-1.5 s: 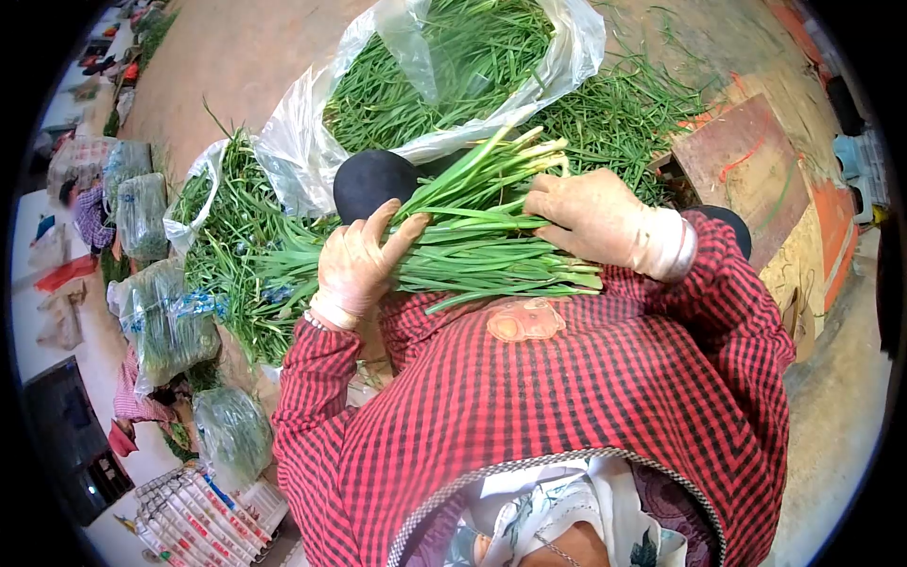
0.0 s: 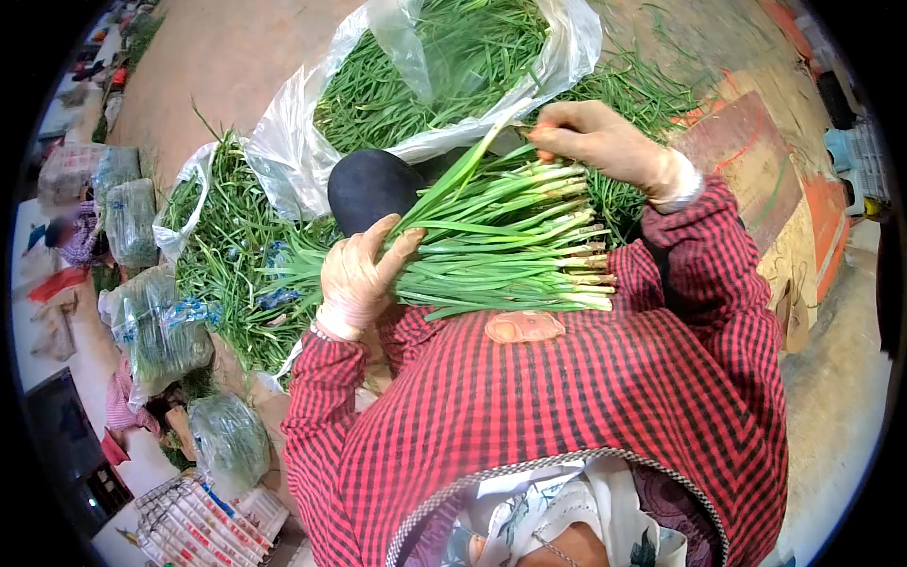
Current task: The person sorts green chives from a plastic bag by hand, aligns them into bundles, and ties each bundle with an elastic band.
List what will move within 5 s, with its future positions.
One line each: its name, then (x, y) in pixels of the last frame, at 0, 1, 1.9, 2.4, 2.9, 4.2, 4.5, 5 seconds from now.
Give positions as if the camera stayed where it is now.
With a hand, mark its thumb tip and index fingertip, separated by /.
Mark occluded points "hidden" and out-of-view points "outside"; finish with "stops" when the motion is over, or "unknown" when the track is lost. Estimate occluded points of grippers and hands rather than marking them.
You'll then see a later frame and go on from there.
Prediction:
bunch of green chives: (468, 238) (468, 216) (465, 219) (466, 227) (441, 186) (458, 199) (460, 213) (461, 204)
left hand: (395, 258)/(420, 227) (390, 248)/(421, 203) (386, 255)/(417, 205) (386, 244)/(411, 199) (378, 239)/(376, 173) (392, 247)/(406, 185) (381, 254)/(406, 191) (392, 247)/(404, 189)
right hand: (535, 138)/(542, 153) (545, 204)/(558, 189) (526, 209)/(543, 207) (562, 263)/(566, 266) (674, 204)/(675, 178) (539, 193)/(536, 171) (564, 238)/(573, 234) (655, 174)/(652, 149)

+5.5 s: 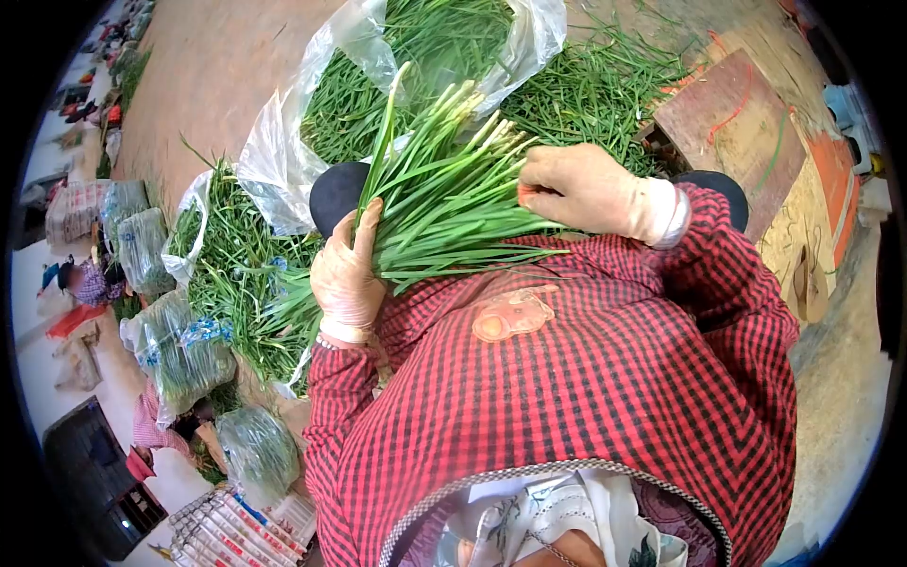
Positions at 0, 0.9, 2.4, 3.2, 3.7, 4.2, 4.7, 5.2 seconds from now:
bunch of green chives: (432, 210) (493, 88) (552, 191) (563, 192) (561, 192) (441, 116) (410, 60) (382, 123)
left hand: (371, 257)/(377, 199) (451, 177)/(389, 96) (450, 112)/(499, 58) (489, 116)/(526, 70) (489, 106)/(517, 69) (257, 62)/(265, 40) (334, 20)/(297, 14) (474, 62)/(466, 32)
right hand: (529, 203)/(535, 197) (542, 148)/(485, 121) (528, 67)/(524, 4) (539, 69)/(536, 74) (504, 113)/(491, 61) (638, 157)/(635, 131) (386, 140)/(414, 124) (597, 153)/(573, 156)

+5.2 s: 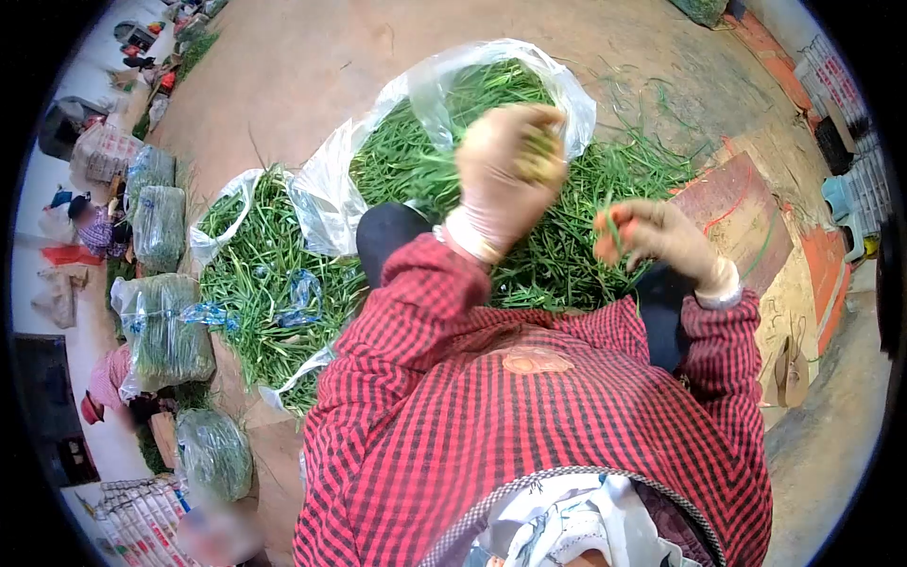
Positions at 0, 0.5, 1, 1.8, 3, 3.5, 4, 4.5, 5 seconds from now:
bunch of green chives: (475, 167) (593, 199) (625, 179) (543, 169) (822, 110) (772, 197) (729, 197) (719, 169) (719, 169)
left hand: (551, 141)/(554, 118) (684, 335)/(684, 329) (641, 129)/(604, 66) (472, 44)/(467, 32) unknown
right hand: (622, 223)/(602, 227) (661, 176)/(622, 188) (589, 213)/(627, 108) (605, 275)/(598, 252) unknown

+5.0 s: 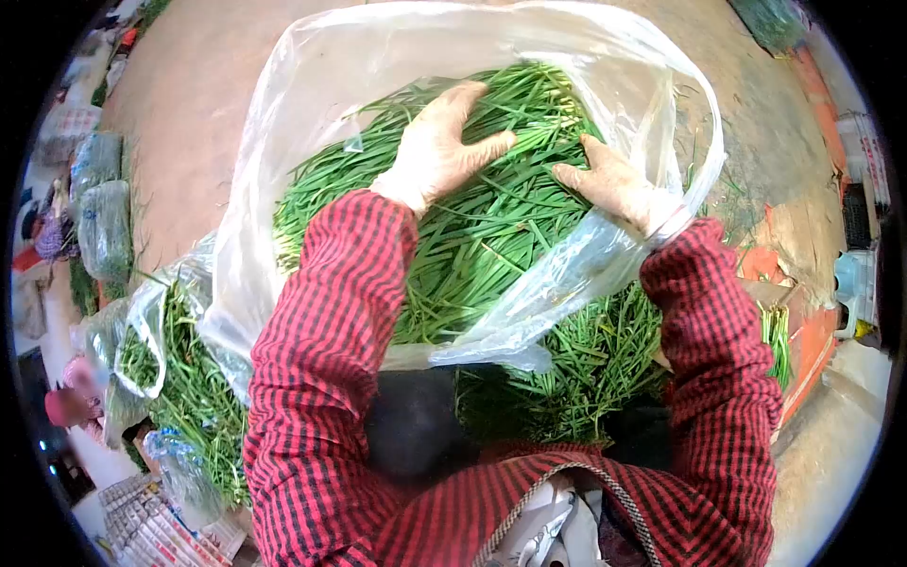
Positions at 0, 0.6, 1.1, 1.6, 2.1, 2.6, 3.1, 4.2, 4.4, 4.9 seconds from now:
bunch of green chives: (517, 156) (519, 135) (534, 117) (413, 133) (481, 143) (468, 124) (152, 289) (651, 527) (660, 486) (662, 450)
left hand: (504, 131)/(468, 81) (533, 137)/(491, 84) (540, 149)/(504, 61) (435, 142)/(411, 105) (426, 85)/(470, 91) (501, 145)/(451, 93) (70, 408)/(42, 302) (644, 466)/(679, 467) (655, 467)/(690, 471) (703, 515)/(716, 509)
right hand: (557, 160)/(579, 133) (561, 124)/(568, 96) (555, 117)/(560, 86) (522, 208)/(514, 162) (518, 111)/(500, 85) (553, 95)/(534, 67) (543, 108)/(532, 98) (649, 530)/(664, 463) (646, 483)/(659, 425) (645, 488)/(670, 429)

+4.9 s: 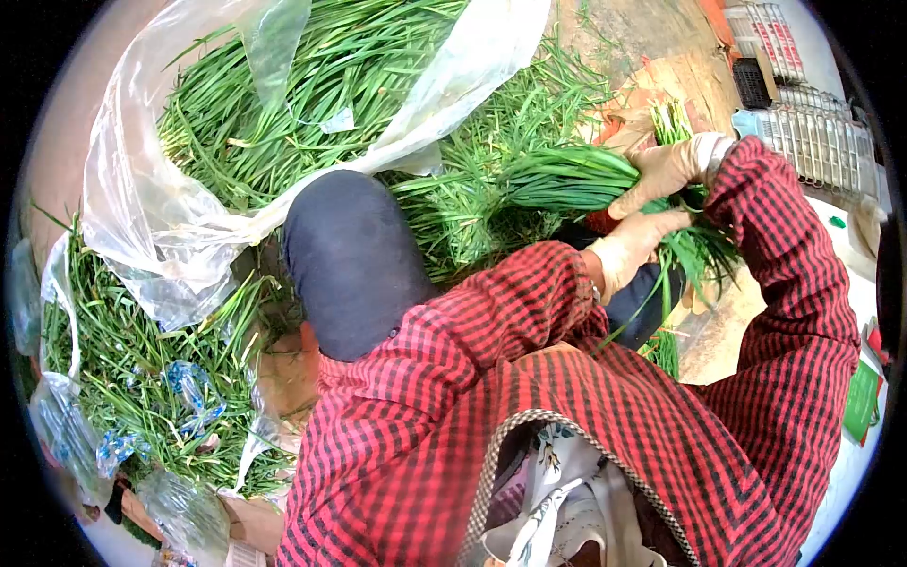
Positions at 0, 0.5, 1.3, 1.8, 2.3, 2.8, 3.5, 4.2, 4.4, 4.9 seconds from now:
bunch of green chives: (609, 184) (617, 131) (594, 207) (582, 264) (476, 343) (494, 321) (504, 315) (515, 320) (493, 309) (474, 289)
left hand: (693, 220)/(700, 220) (645, 235)/(651, 232) (609, 237)/(613, 241) (528, 407)/(557, 305) (461, 463)/(458, 384) (483, 437)/(489, 395) (484, 418)/(487, 374) (477, 403)/(474, 352) (457, 406)/(460, 361) (430, 398)/(438, 349)
right hand: (616, 219)/(606, 177) (655, 151)/(646, 116) (633, 247)/(600, 232) (712, 143)/(670, 100) (651, 129)/(639, 121) (553, 222)/(546, 167) (568, 216)/(558, 180) (552, 265)/(536, 218) (584, 186)/(563, 174) (624, 265)/(644, 185)

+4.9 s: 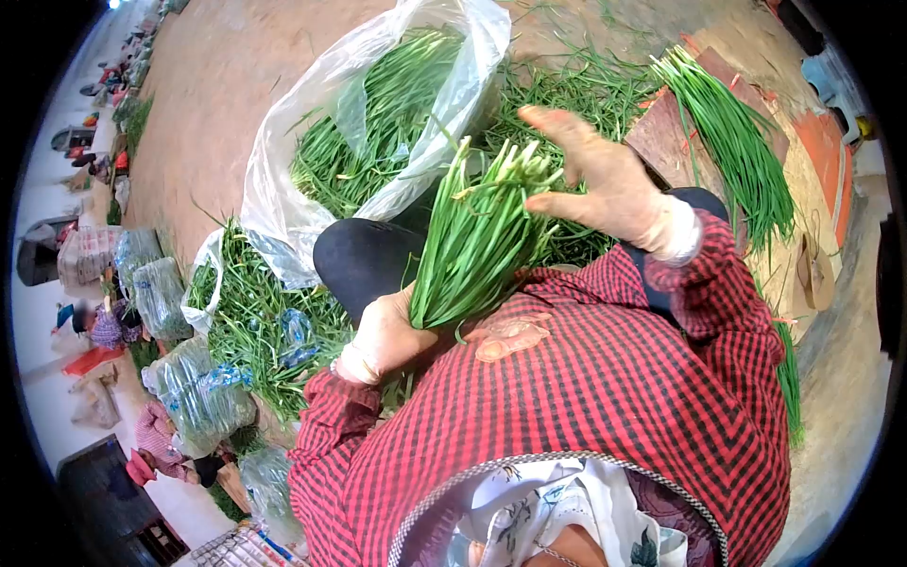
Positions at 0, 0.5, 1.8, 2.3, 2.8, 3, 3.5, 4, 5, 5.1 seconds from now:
bunch of green chives: (468, 248) (452, 240) (449, 291) (429, 254) (425, 256) (432, 255) (449, 272) (444, 283) (458, 296) (457, 298)
left hand: (430, 332)/(439, 293) (427, 317)/(426, 266) (402, 338)/(407, 278) (365, 310)/(389, 247) (361, 304)/(385, 248) (362, 299)/(389, 245) (373, 302)/(400, 256) (368, 305)/(396, 270) (385, 299)/(410, 273) (382, 301)/(407, 274)
right hand: (536, 191)/(532, 121) (571, 146)/(567, 139) (510, 196)/(505, 200) (500, 207)/(500, 150) (568, 154)/(568, 149) (537, 224)/(530, 194) (544, 211)/(554, 197) (602, 175)/(603, 157) (523, 196)/(527, 188) (495, 217)/(500, 216)

